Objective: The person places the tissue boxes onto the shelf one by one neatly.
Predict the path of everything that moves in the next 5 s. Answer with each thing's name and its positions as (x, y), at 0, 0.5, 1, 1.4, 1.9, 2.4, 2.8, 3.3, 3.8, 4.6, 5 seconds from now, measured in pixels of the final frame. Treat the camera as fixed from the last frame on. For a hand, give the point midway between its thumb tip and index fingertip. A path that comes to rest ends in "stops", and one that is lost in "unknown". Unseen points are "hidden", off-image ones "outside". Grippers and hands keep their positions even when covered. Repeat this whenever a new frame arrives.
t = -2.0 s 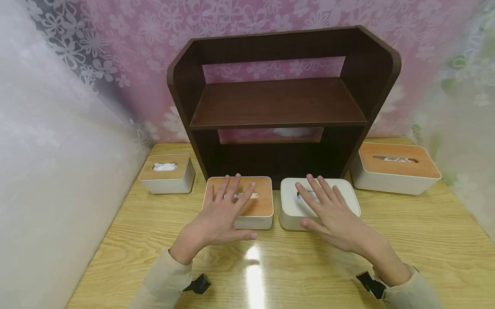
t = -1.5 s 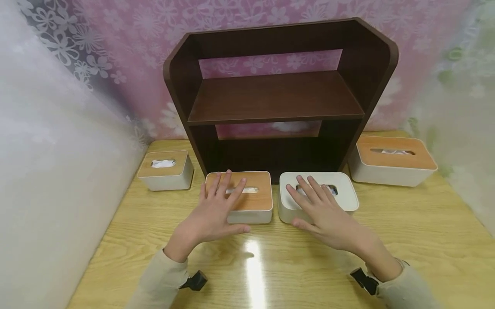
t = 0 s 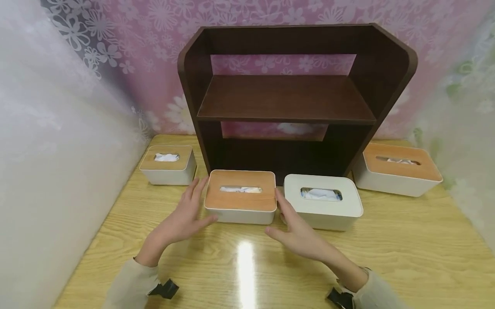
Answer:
white tissue box with orange wooden lid: (241, 196) (241, 196) (241, 195) (242, 193) (242, 183) (242, 181) (244, 180) (244, 178) stops
left hand: (217, 196) (218, 193) (220, 193) (221, 189) (223, 181) (223, 178) (224, 179) (223, 178) (224, 178) (223, 180) (219, 184)
right hand: (276, 205) (275, 199) (275, 197) (277, 196) (275, 184) (273, 179) (274, 179) (276, 180) (272, 189) (276, 195) (275, 193)

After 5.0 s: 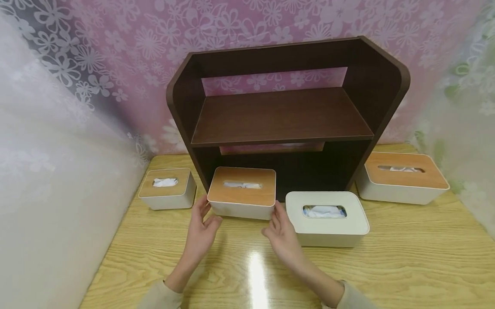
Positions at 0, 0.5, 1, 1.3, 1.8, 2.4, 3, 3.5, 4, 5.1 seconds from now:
white tissue box with orange wooden lid: (242, 192) (244, 186) (245, 180) (245, 178) (246, 175) (245, 174) (245, 172) stops
left hand: (219, 205) (222, 204) (224, 200) (225, 198) (226, 194) (227, 193) (229, 192) (229, 190) (230, 191) (258, 198)
right hand: (275, 212) (277, 201) (277, 193) (279, 190) (279, 186) (281, 184) (281, 182) (280, 180) (282, 181) (304, 186)

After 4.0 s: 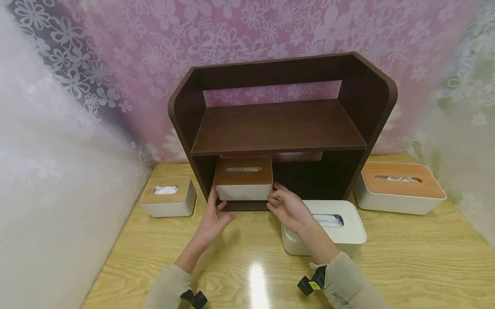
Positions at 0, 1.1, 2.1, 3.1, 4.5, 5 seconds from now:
left hand: (229, 198) (255, 205) (268, 205) (287, 224) (293, 228) (290, 227)
right hand: (279, 189) (300, 194) (331, 199) (354, 210) (351, 226) (347, 228)

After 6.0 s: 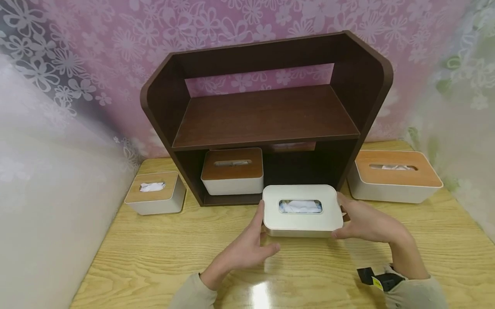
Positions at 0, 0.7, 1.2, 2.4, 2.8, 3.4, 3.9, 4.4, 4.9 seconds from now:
all-white tissue box: (302, 210) (302, 204) (303, 201) (302, 196) (302, 194) (301, 192) (301, 192) (300, 190) (300, 185)
left hand: (276, 218) (273, 214) (275, 214) (274, 214) (274, 214) (274, 215) (275, 215) (277, 214) (276, 206)
right hand: (332, 210) (331, 204) (333, 203) (339, 201) (338, 200) (339, 199) (341, 207) (342, 201) (345, 191)

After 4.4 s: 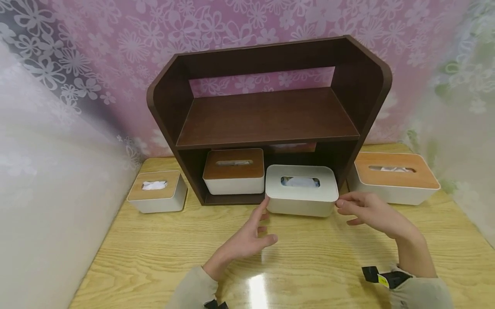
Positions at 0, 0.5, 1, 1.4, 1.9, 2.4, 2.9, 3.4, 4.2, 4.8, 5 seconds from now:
all-white tissue box: (301, 190) (300, 185) (301, 183) (300, 179) (297, 173) (297, 171) stops
left hand: (277, 214) (277, 206) (279, 203) (280, 201) (280, 194) (282, 190) (285, 189) (284, 190) (259, 195) (221, 204) (210, 204)
right hand: (342, 202) (344, 191) (346, 189) (342, 186) (335, 181) (336, 178) (333, 178) (332, 179) (311, 187) (268, 208) (253, 214)

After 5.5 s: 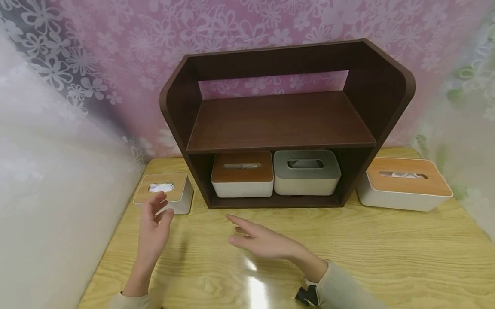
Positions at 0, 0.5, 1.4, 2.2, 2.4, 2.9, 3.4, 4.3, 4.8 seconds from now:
small tissue box with bamboo lid: (163, 194) (163, 194) (163, 194) (163, 194) (163, 193) (163, 192) (159, 190) (143, 188) (144, 186)
left hand: (173, 201) (144, 193) (145, 193) (151, 192) (153, 192) (153, 191) (152, 193) (135, 197) (138, 198)
right hand: (234, 223) (216, 211) (208, 200) (188, 198) (189, 193) (188, 195) (184, 193) (177, 196) (185, 198)

